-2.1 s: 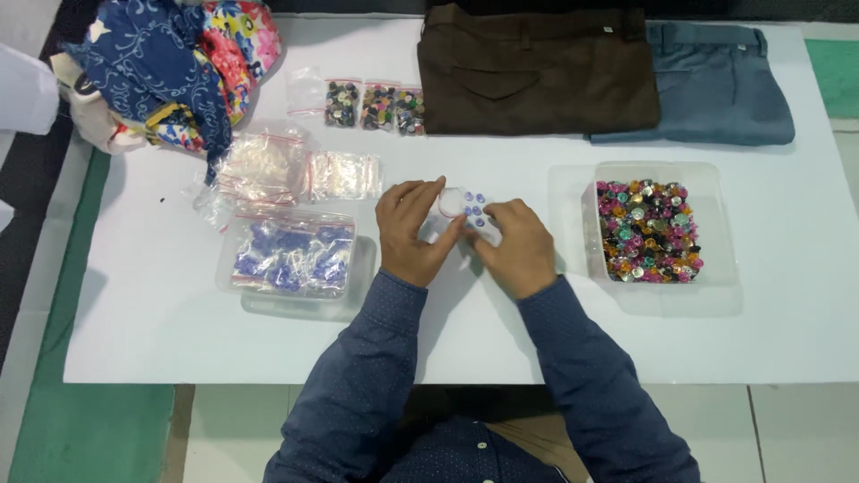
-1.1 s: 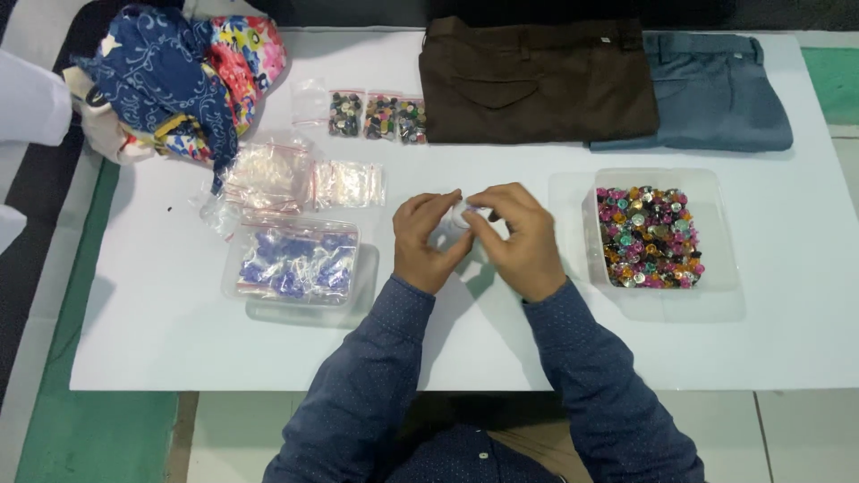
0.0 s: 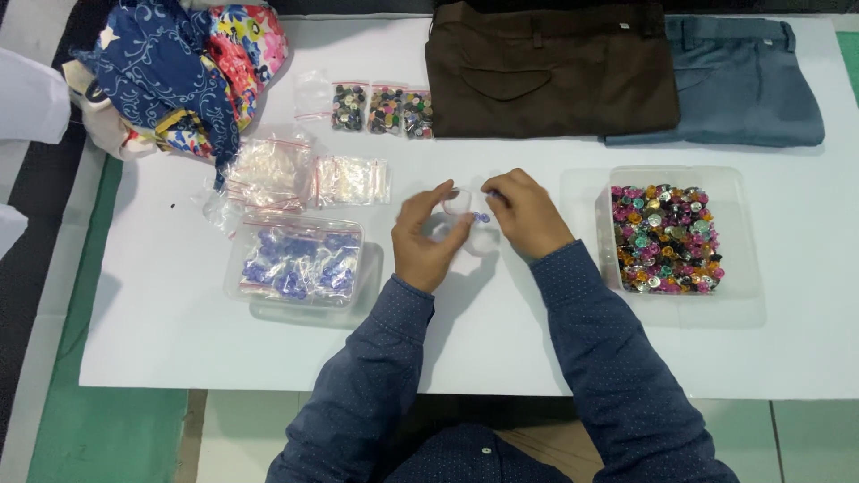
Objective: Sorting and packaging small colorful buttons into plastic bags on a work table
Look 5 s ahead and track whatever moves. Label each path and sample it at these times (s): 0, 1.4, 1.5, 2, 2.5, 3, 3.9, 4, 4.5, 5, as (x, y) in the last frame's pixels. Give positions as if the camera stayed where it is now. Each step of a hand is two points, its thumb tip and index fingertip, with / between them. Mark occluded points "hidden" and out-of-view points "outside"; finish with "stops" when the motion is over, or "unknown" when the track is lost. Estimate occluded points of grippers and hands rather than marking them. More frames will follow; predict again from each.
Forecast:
small clear zip bag: (456, 207) (470, 210) (473, 209) (452, 196) (480, 222) (479, 223) (306, 266) (261, 270) (251, 264) hidden
left hand: (471, 218)/(449, 182) (484, 218)/(467, 186) (484, 220)/(469, 186) (464, 197)/(443, 173) (476, 204)/(476, 195) (456, 215)/(452, 214) (283, 276)/(277, 271) (242, 292)/(230, 281) (247, 291)/(237, 290) (253, 298)/(244, 294)
right hand: (491, 196)/(481, 188) (497, 193)/(492, 183) (488, 199)/(484, 185) (488, 200)/(495, 179) (487, 198)/(479, 199) (479, 226)/(485, 212) (331, 258)/(326, 239) (283, 256)/(276, 232) (235, 247)/(218, 219) (267, 281)/(237, 260)

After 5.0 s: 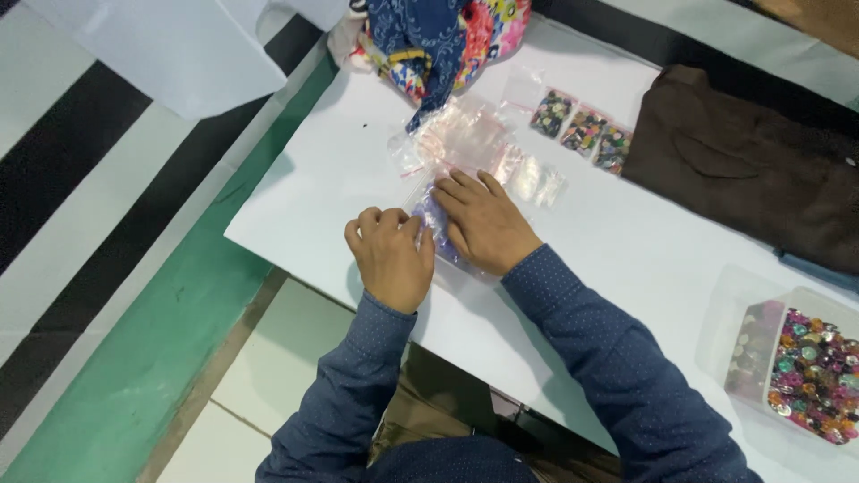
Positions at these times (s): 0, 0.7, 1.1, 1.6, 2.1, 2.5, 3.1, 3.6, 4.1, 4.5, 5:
left hand: (426, 233)/(420, 226) (716, 296)/(734, 280) (819, 335)/(834, 333) (814, 346)/(820, 341) (804, 337)/(802, 339) (816, 329)/(823, 329) (777, 383)/(783, 385) (828, 356)/(851, 358) outside (820, 324)/(837, 327) (801, 323)/(832, 332)
right hand: (450, 225)/(432, 195) (744, 288)/(743, 269) (846, 399)/(840, 389) outside outside (818, 386)/(818, 360) outside outside outside outside outside

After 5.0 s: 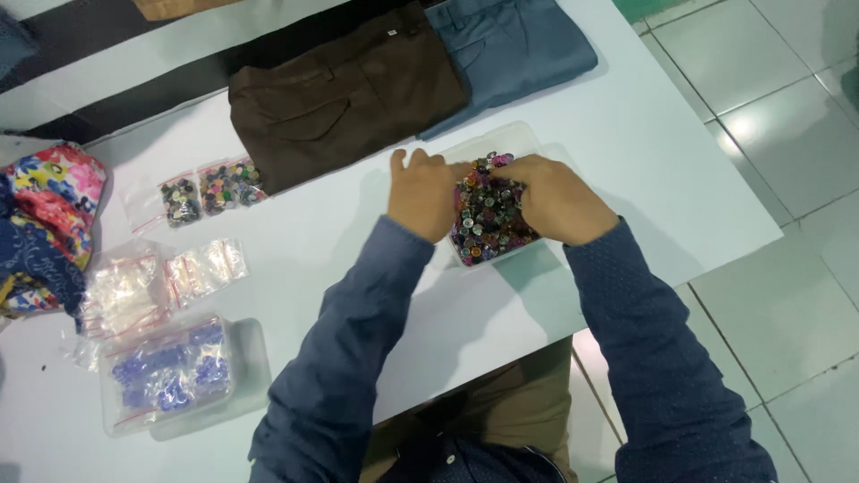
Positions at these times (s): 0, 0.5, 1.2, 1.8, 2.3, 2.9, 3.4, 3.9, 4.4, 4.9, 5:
small blue button: hidden hidden hidden hidden hidden (447, 186) (307, 245) (313, 238) (317, 238) stops
small blue button: hidden hidden hidden hidden hidden (459, 188) (322, 241) (321, 235) (327, 233) stops
left hand: (443, 190)/(466, 175) (436, 199)/(453, 182) (431, 192)/(445, 178) (440, 196)/(451, 181) (438, 199)/(453, 183) (444, 193)/(443, 173) (307, 250)/(303, 242) (309, 245)/(306, 239) (329, 249)/(327, 239) (495, 210)/(511, 195) (489, 204)/(501, 196)
right hand: (532, 184)/(496, 172) (514, 199)/(486, 186) (487, 198)/(476, 200) (494, 195)/(482, 193) (485, 197)/(472, 191) (461, 197)/(458, 182) (323, 247)/(315, 240) (320, 241)/(316, 233) (344, 269)/(336, 252) (530, 232)/(528, 242) (534, 235)/(521, 235)

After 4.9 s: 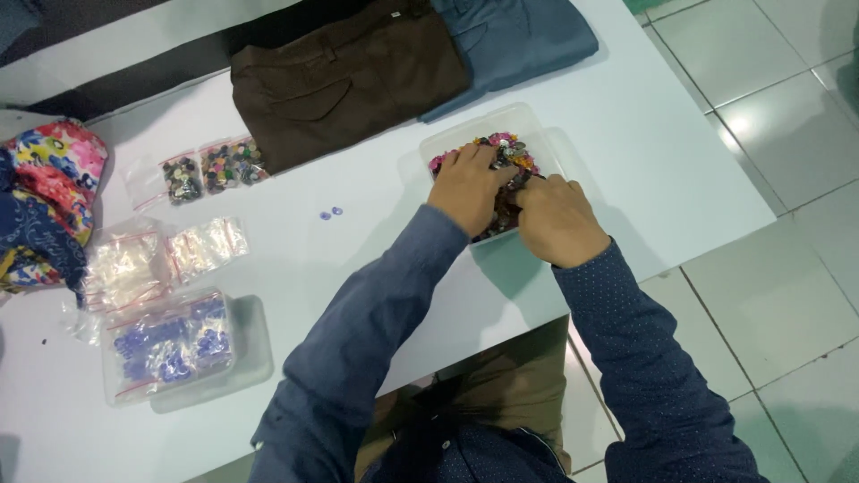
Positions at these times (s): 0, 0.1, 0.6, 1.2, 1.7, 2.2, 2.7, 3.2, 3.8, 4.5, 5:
left hand: (496, 188)/(511, 173) (490, 182)/(502, 175) (455, 189)/(455, 187) (446, 172)/(454, 173) (451, 179)/(454, 181) (459, 171)/(466, 174) (453, 165)/(457, 155) (448, 183)/(451, 175) (448, 180)/(455, 170) (455, 186)/(464, 182) (450, 179)/(455, 177)
right hand: (529, 210)/(527, 220) (533, 211)/(520, 213) (516, 190)/(504, 170) (504, 188)/(490, 179) (508, 193)/(496, 188) (508, 190)/(501, 183) (466, 219)/(470, 204) (509, 176)/(502, 163) (506, 163)/(496, 153) (501, 192)/(492, 172) (490, 175)/(477, 169)

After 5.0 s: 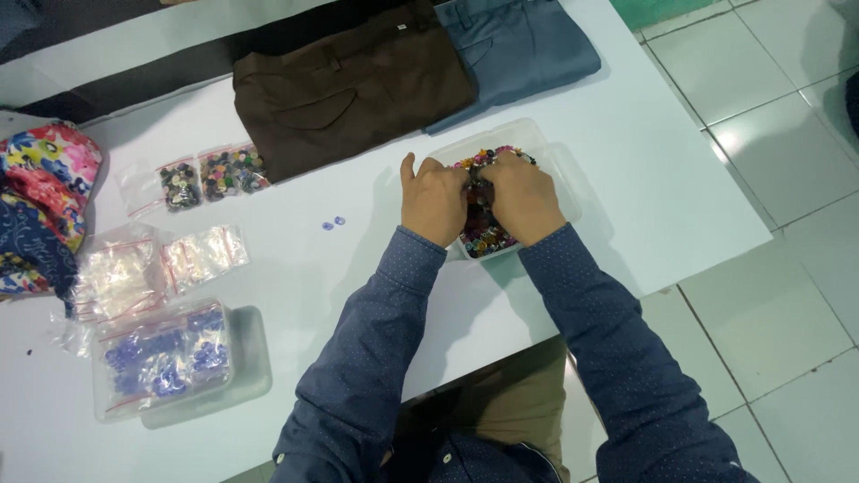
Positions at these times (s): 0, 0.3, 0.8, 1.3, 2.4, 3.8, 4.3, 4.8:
small blue button: hidden hidden hidden hidden hidden (473, 191) (378, 209) (319, 246)
small blue button: hidden hidden hidden hidden hidden (483, 183) (376, 211) (319, 242)
left hand: (457, 191)/(462, 189) (464, 188)/(468, 184) (493, 174)/(504, 158) (470, 179)/(474, 174) (455, 200)/(459, 198) (470, 197)/(469, 189) (373, 221)/(369, 210) (318, 253)/(311, 245)
right hand: (497, 188)/(483, 181) (509, 179)/(502, 177) (501, 165)/(503, 139) (498, 193)/(471, 159) (520, 197)/(514, 194) (493, 188)/(484, 178) (383, 216)/(374, 205) (325, 244)/(322, 235)

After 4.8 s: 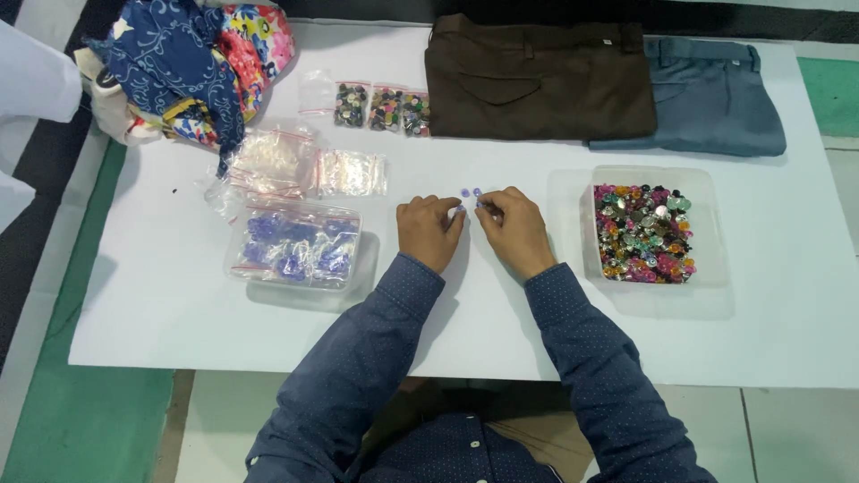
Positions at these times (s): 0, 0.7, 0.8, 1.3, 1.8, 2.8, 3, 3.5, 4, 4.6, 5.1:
small blue button: (460, 209) (475, 210) (477, 210) (489, 211) stops
small blue button: (478, 205) (490, 206) (492, 206) (501, 207) stops
left hand: (462, 215)/(458, 205) (486, 211)/(488, 199) (522, 215)/(536, 200) (680, 232)/(706, 205) (639, 211)/(640, 212) (632, 267)/(636, 259) (614, 259)/(622, 263) (609, 254)/(623, 257) (612, 238)/(626, 239) (632, 223)/(638, 217) (629, 226)/(637, 215)
right hand: (480, 210)/(480, 201) (506, 220)/(502, 203) (536, 223)/(537, 205) (730, 245)/(731, 226) (734, 242)/(721, 226) (703, 226)/(683, 209) (678, 248)/(640, 215) (704, 232)/(676, 211) (692, 271)/(668, 259) (671, 269)/(654, 270) (704, 264)/(685, 246)

